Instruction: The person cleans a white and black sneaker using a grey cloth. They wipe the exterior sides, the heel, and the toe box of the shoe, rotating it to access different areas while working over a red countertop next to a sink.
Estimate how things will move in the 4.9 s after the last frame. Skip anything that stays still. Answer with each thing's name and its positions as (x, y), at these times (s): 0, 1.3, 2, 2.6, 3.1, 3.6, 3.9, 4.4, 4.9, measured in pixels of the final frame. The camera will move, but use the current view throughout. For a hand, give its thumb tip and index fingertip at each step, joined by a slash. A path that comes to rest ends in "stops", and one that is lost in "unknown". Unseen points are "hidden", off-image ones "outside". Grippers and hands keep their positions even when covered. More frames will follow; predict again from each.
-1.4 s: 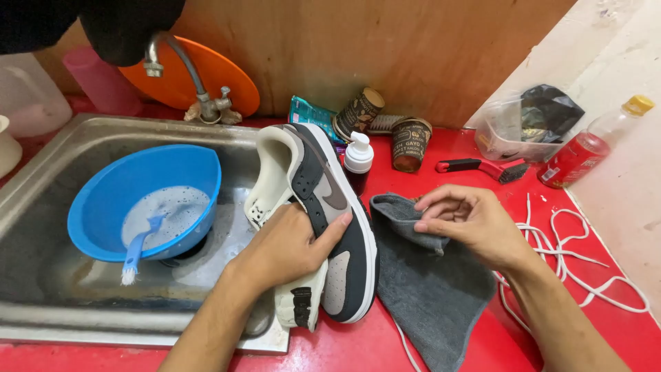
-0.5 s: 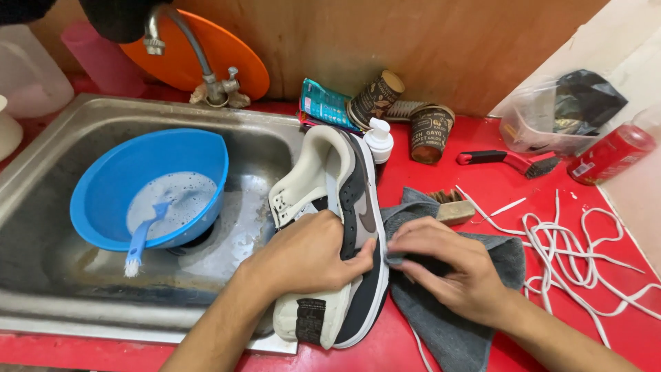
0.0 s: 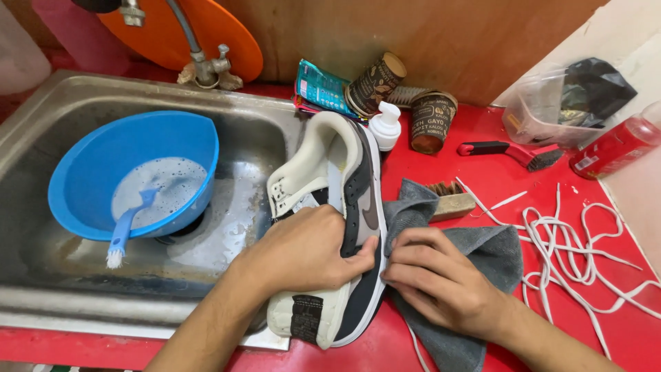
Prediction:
black and white pump bottle: (383, 132) (420, 165) (434, 162) stops
left hand: (375, 242)/(318, 257) (379, 244)/(325, 255) stops
right hand: (391, 284)/(386, 270) (392, 268)/(388, 253) (397, 266)/(393, 251) (393, 271)/(389, 255) (397, 257)/(393, 245) (388, 291)/(383, 277) (394, 279)/(391, 266) (389, 285)/(382, 276) (388, 278)/(388, 271)

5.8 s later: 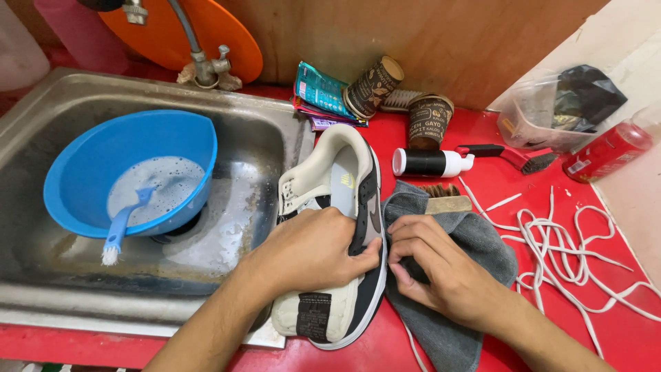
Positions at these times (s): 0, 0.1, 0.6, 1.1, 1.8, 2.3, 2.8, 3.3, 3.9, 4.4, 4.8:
grey cloth: (447, 277) (447, 277) (444, 277) (448, 278) (441, 275) (440, 276) (440, 280) (439, 289) (443, 291) stops
left hand: (380, 244)/(330, 256) (379, 244)/(331, 253) (380, 243)/(338, 255) (379, 243)/(332, 255) (368, 221)/(325, 243) (370, 221)/(330, 243) (372, 222)/(333, 241) (372, 222)/(333, 243) (381, 247)/(333, 256) (380, 252)/(331, 255) (381, 254)/(330, 256)
right hand: (389, 267)/(392, 259) (391, 267)/(394, 259) (383, 274)/(384, 266) (393, 261)/(399, 255) (408, 259)/(402, 249) (387, 281)/(383, 271) (378, 313)/(372, 303) (384, 288)/(382, 280) (397, 281)/(392, 273) (401, 270)/(392, 262) (401, 271)/(391, 264)

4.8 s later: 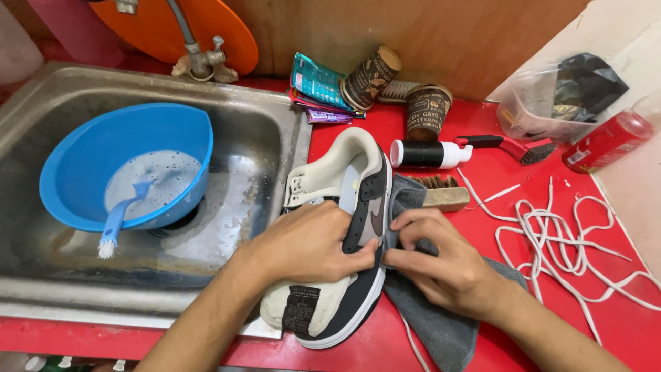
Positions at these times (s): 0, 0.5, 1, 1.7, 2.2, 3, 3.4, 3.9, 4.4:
right hand: (398, 263)/(387, 256) (393, 283)/(377, 280) (394, 263)/(385, 252) (392, 267)/(383, 260) (394, 270)/(380, 266) (394, 266)/(384, 263) (401, 255)/(394, 245) (396, 265)/(385, 257) (391, 291)/(372, 289)

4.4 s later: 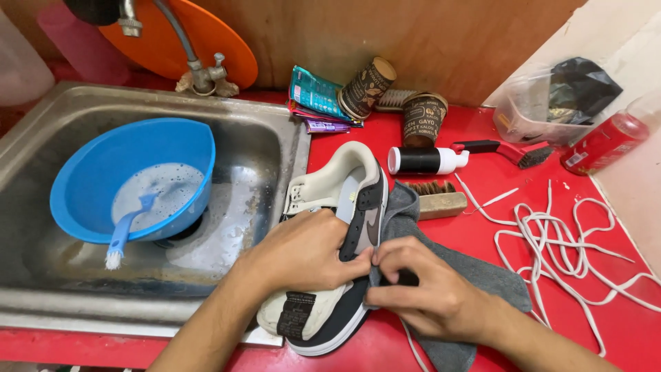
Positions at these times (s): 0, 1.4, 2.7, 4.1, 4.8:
white and black sneaker: (336, 247) (343, 255) (323, 204) (307, 220) (316, 233)
grey cloth: (444, 286) (443, 284) (441, 297) (435, 292) (453, 301)
left hand: (371, 256)/(323, 256) (368, 261)/(319, 256) (320, 172)/(344, 200) (320, 198)/(297, 220) (306, 210)/(323, 214)
right hand: (384, 297)/(366, 295) (420, 202)/(420, 200) (427, 224)/(426, 219) (395, 260)/(394, 254) (435, 222)/(428, 219)

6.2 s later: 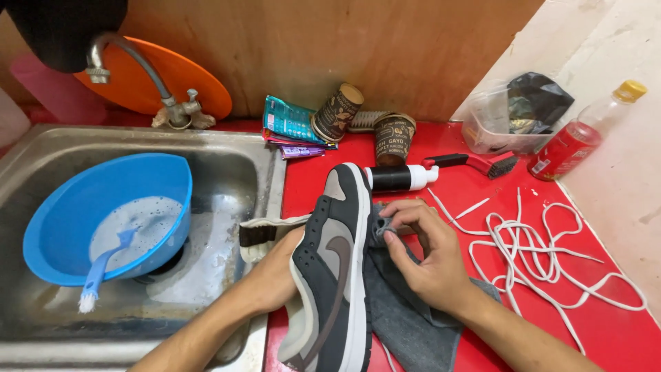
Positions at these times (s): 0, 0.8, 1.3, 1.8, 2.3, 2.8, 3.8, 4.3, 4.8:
white and black sneaker: (330, 271) (316, 277) (322, 277) (323, 279) (323, 284) (318, 288) (320, 285) stops
grey cloth: (417, 300) (404, 293) (405, 292) (407, 295) (406, 300) (409, 304) (409, 307) (400, 300) (408, 293)
left hand: (327, 246)/(345, 240) (321, 265)/(352, 256) (331, 273)/(357, 253) (337, 277)/(355, 262) (334, 277)/(354, 262) (324, 278)/(321, 275) (324, 278)/(324, 267) (329, 281)/(325, 266) (322, 264)/(314, 219)
right hand: (388, 232)/(391, 232) (399, 218)/(395, 204) (394, 217)/(389, 211) (391, 220)/(388, 215) (385, 244)/(379, 239) (364, 275)/(360, 266) (353, 278)/(349, 269) (342, 349)/(328, 342) (345, 336)/(341, 326)

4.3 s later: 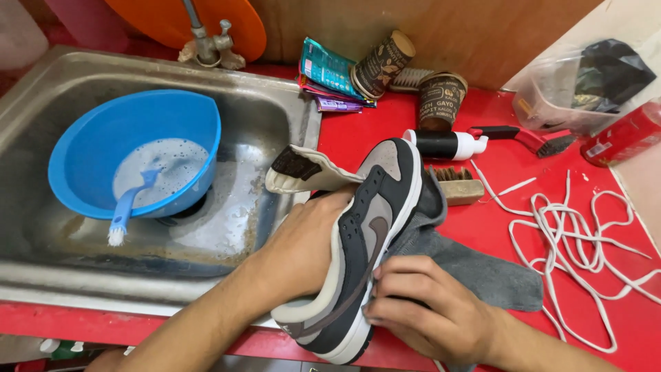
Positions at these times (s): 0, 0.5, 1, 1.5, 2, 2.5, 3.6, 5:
white and black sneaker: (353, 249) (357, 246) (361, 238) (358, 238) (362, 238) (363, 239) (360, 244) (351, 246)
left hand: (366, 245)/(362, 230) (363, 227)/(360, 179) (348, 241)/(408, 205) (375, 236)/(392, 215) (384, 237)/(393, 221) (363, 237)/(394, 217) (351, 239)/(392, 218) (361, 281)/(390, 184)
right hand: (383, 316)/(368, 308) (385, 304)/(381, 292) (421, 215)/(418, 206) (417, 220)/(422, 204) (420, 219)/(421, 212) (426, 210)/(437, 208) (416, 213)/(418, 209) (389, 304)/(374, 298)

